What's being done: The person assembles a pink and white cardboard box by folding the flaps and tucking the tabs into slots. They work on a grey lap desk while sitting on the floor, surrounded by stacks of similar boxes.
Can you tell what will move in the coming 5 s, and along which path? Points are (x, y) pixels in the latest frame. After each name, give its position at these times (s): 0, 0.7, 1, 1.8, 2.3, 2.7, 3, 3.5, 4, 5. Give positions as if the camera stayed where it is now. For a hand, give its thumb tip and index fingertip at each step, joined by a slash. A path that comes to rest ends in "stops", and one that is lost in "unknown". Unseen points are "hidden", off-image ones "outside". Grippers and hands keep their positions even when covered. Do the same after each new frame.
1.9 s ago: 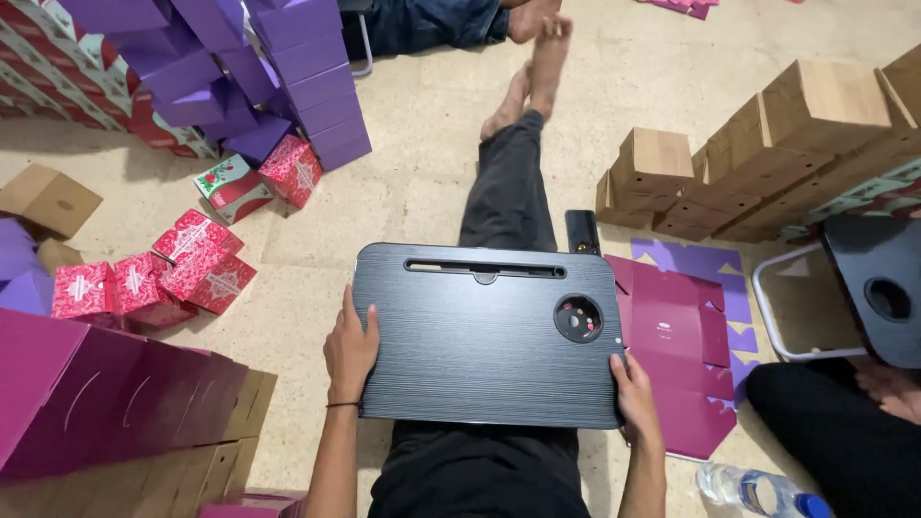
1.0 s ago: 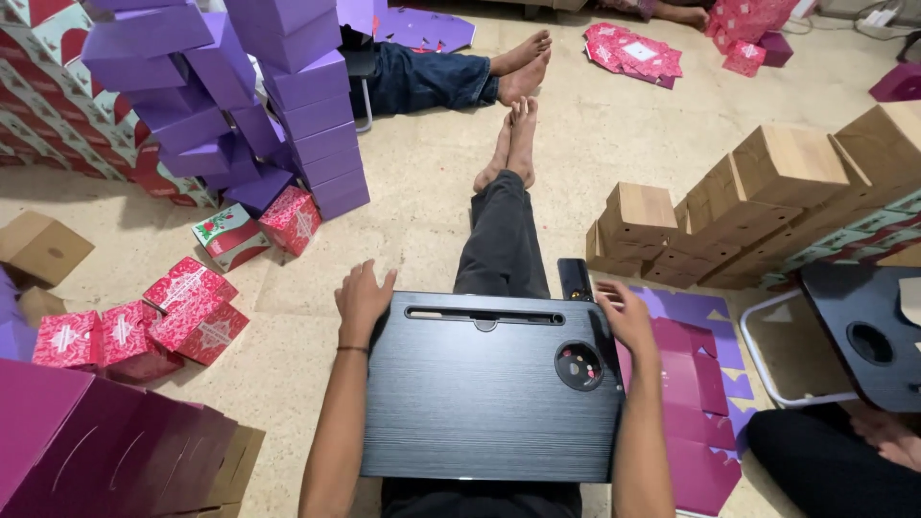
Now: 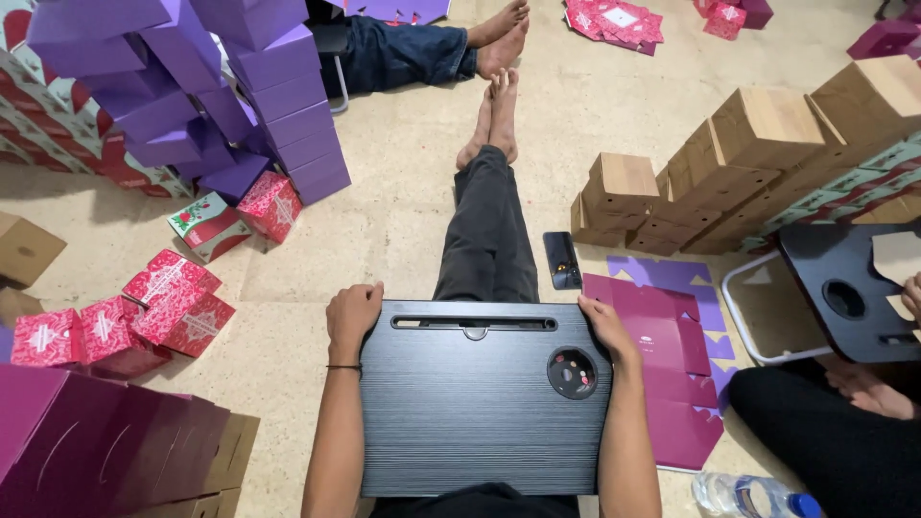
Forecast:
dark grey lap desk: (482, 396) (486, 398) (492, 397) (496, 393) (485, 380) (479, 363) (478, 361) (480, 358) (478, 357) (473, 360)
left hand: (378, 285)/(378, 313) (386, 287)/(382, 305) (388, 287)/(384, 303) (383, 284)/(378, 298) (378, 275)/(374, 295) (372, 269)/(362, 267) (382, 345)/(347, 319) stops
right hand: (570, 299)/(563, 303) (576, 300)/(570, 306) (581, 298)/(572, 307) (578, 298)/(571, 305) (572, 284)/(565, 298) (607, 294)/(602, 294) (607, 386)/(623, 363) (599, 336)/(614, 335) (595, 350)/(612, 341) (657, 333)/(660, 334)

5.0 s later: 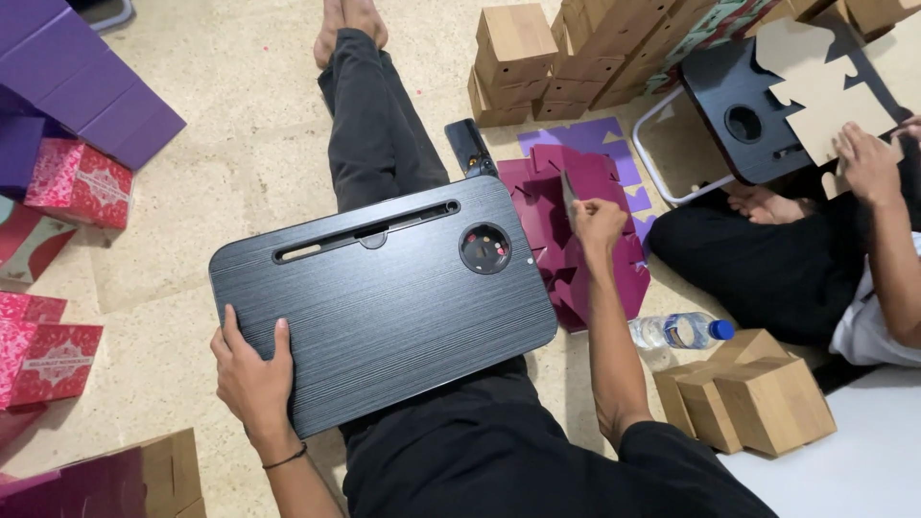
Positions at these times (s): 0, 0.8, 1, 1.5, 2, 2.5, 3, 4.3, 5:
magenta and white flat box blank: (583, 230) (582, 216) (644, 170) (502, 176) (317, 315) (284, 331) (365, 306) (372, 307) (378, 301)
left hand: (280, 321)/(225, 308) (282, 321)/(230, 309) (282, 322)/(229, 309) (332, 347)/(326, 319) (257, 365)/(231, 352) (235, 383)/(200, 370) (313, 360)/(284, 328) (376, 383)/(310, 365) (371, 384)/(310, 370)
right hand: (578, 203)/(581, 203) (585, 200)/(583, 204) (661, 171)/(651, 175) (557, 274)/(576, 251) (448, 361)/(452, 364) (433, 312)/(426, 289) (405, 341)/(405, 294) (252, 340)/(247, 285) (252, 265)/(240, 227)

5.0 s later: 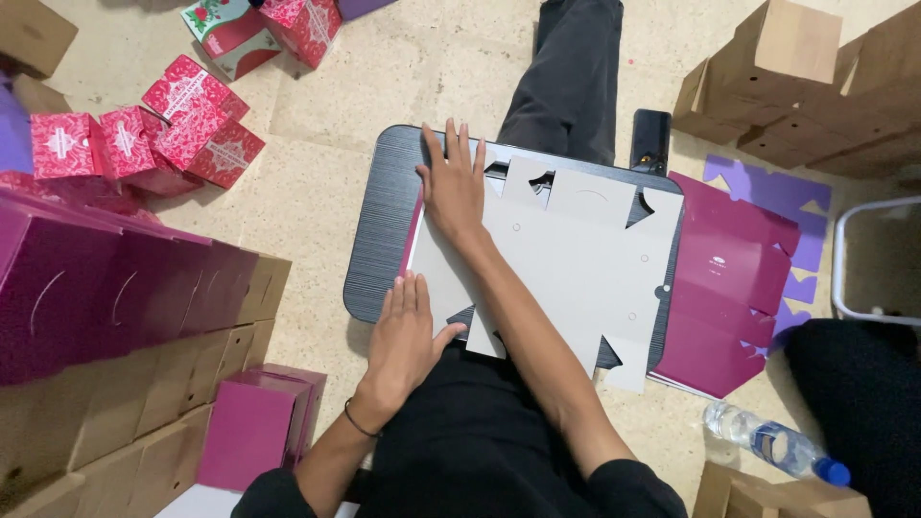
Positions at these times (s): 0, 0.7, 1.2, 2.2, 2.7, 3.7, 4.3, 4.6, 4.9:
magenta and white flat box blank: (540, 263) (531, 265) (469, 245) (498, 241) (435, 265) (435, 268) (452, 241) (451, 230) (450, 227)
left hand: (466, 323)/(419, 281) (402, 248)/(395, 234) (340, 243)/(338, 238) (402, 251)/(388, 220) (499, 296)/(513, 261) (503, 296)/(517, 261) (516, 253)/(527, 219) (514, 235)/(520, 198) (484, 248)/(495, 219)
right hand: (416, 163)/(424, 124) (607, 247)/(614, 235) (608, 286)/(623, 270) (528, 300)/(565, 255) (488, 336)/(500, 297) (515, 193)/(547, 151) (521, 291)/(551, 253) (500, 325)/(535, 280) (519, 299)/(564, 255)

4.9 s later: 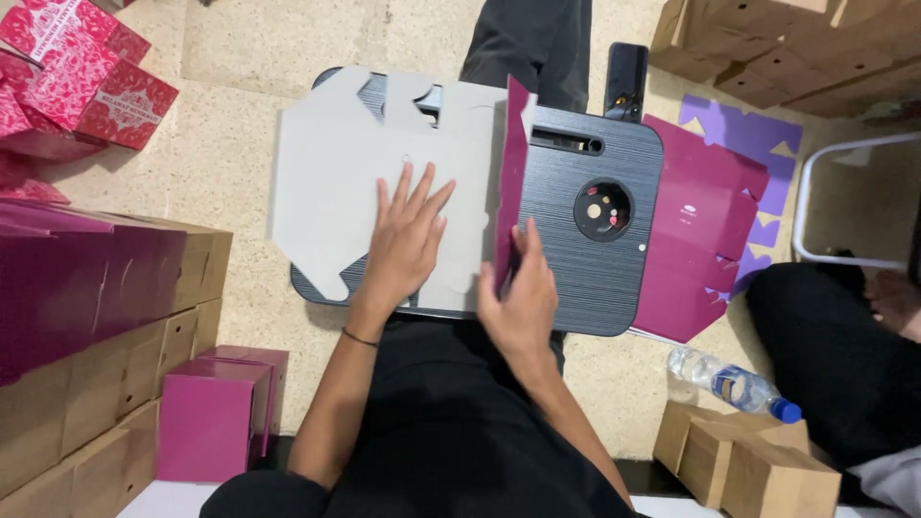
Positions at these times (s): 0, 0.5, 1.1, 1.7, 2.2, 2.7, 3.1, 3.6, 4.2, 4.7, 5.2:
magenta and white flat box blank: (403, 193) (393, 195) (489, 225) (448, 226) (446, 218) stops
left hand: (444, 215)/(455, 181) (414, 225)/(420, 188) (439, 241)/(461, 203) (419, 266)/(420, 232) (414, 247)/(385, 186) (423, 246)/(401, 192) (423, 242)/(399, 190) (425, 243)/(402, 190) (423, 244)/(398, 193) (416, 237)/(374, 193) (413, 235)/(374, 199)
right hand: (485, 270)/(532, 220) (537, 276)/(550, 241) (606, 273)/(617, 270) (468, 305)/(475, 244) (447, 268)/(471, 217) (462, 123)/(506, 68) (462, 119)/(512, 69) (451, 262)/(502, 208) (502, 282)/(510, 279) (522, 273)/(529, 278) (515, 297)/(515, 307)

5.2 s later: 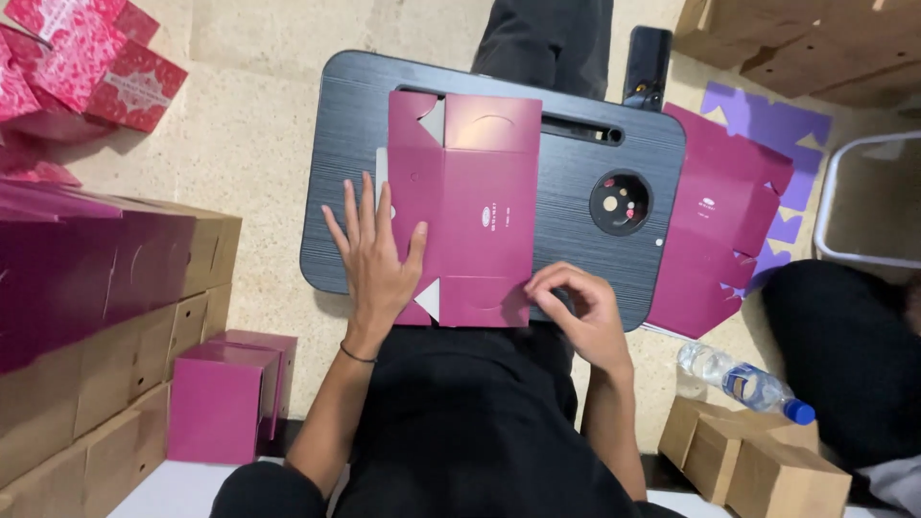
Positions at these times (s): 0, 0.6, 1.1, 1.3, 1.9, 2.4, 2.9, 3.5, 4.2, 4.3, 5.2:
magenta and white flat box blank: (459, 210) (459, 209) (470, 215) (473, 225) (455, 218) (532, 243) (494, 254) (529, 224) (446, 203) (443, 202) (435, 192)
left hand: (427, 223)/(388, 186) (416, 222)/(385, 189) (392, 224)/(395, 191) (398, 234)/(387, 195) (388, 244)/(355, 201) (511, 262)/(491, 229) (416, 254)/(389, 217) (463, 238)/(465, 212) (270, 187)/(251, 162) (317, 195)/(309, 177) (534, 263)/(528, 252)
right hand: (531, 290)/(531, 300) (526, 278)/(533, 286) (521, 278)/(526, 272) (527, 272)/(532, 264) (612, 259)/(564, 235) (590, 317)/(544, 267) (573, 275)/(556, 259) (587, 286)/(568, 271) (586, 290)/(555, 268) (579, 295)/(556, 265) (541, 260)/(578, 235)

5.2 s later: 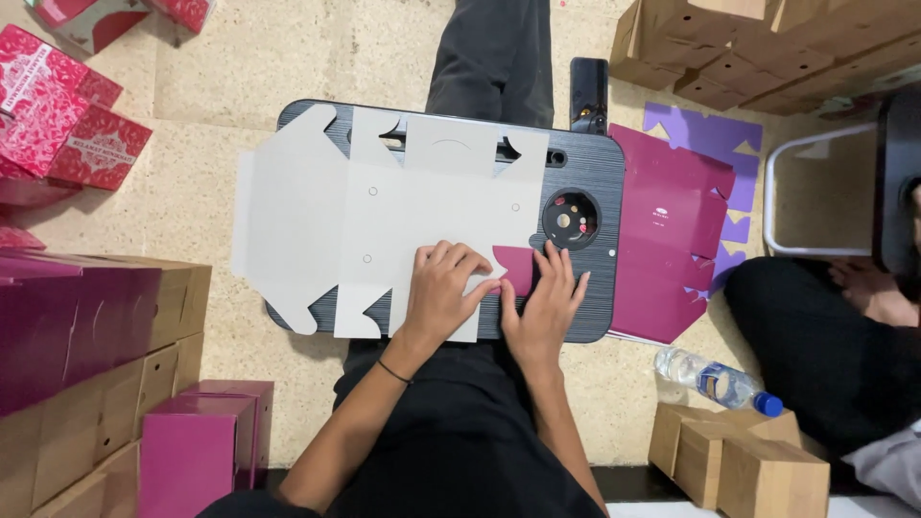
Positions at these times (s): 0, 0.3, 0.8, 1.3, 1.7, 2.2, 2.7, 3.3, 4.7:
magenta and white flat box blank: (394, 224) (392, 225) (403, 238) (401, 229) (398, 232) (401, 234) (415, 232) (490, 225) (477, 219)
left hand: (496, 283)/(489, 273) (490, 285)/(483, 273) (440, 350)/(466, 307) (446, 268)/(433, 243) (439, 271)/(433, 250) (416, 290)/(429, 257) (421, 289)/(441, 251) (510, 340)/(516, 252) (456, 271)/(432, 229)
right hand: (502, 280)/(534, 253) (513, 280)/(530, 253) (533, 284)/(510, 285) (473, 279)/(509, 276) (472, 281)/(509, 281) (475, 289)/(501, 291) (493, 288)/(507, 296) (548, 282)/(558, 264) (466, 278)/(502, 261)

